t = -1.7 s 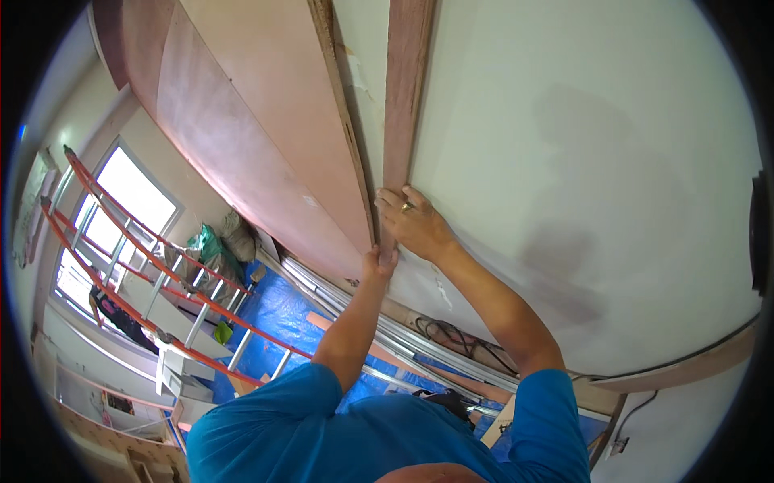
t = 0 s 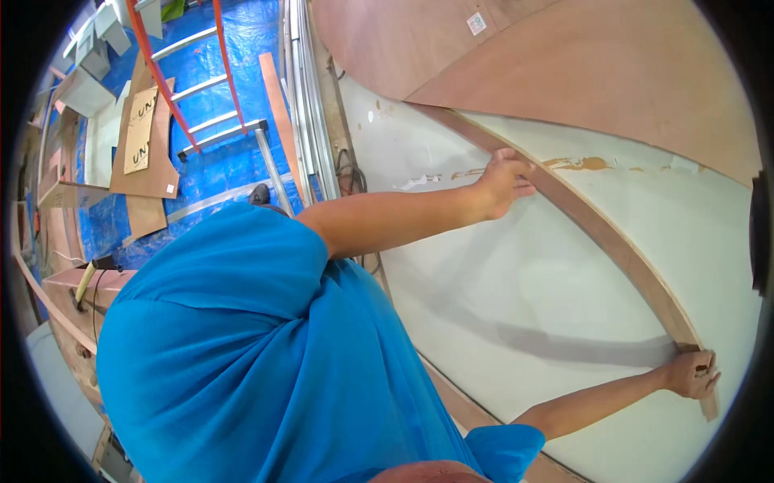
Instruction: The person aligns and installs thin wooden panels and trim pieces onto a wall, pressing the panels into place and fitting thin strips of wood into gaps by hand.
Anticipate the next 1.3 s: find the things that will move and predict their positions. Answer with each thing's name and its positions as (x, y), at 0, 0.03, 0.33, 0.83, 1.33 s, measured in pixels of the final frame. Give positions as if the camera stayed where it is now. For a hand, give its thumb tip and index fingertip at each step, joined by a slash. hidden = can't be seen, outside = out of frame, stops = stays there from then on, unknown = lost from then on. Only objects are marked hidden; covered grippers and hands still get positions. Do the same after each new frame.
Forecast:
left hand: (534, 167)/(515, 153) (533, 165)/(514, 153) (521, 157)/(514, 149) (521, 150)/(520, 150) (541, 177)/(539, 176)

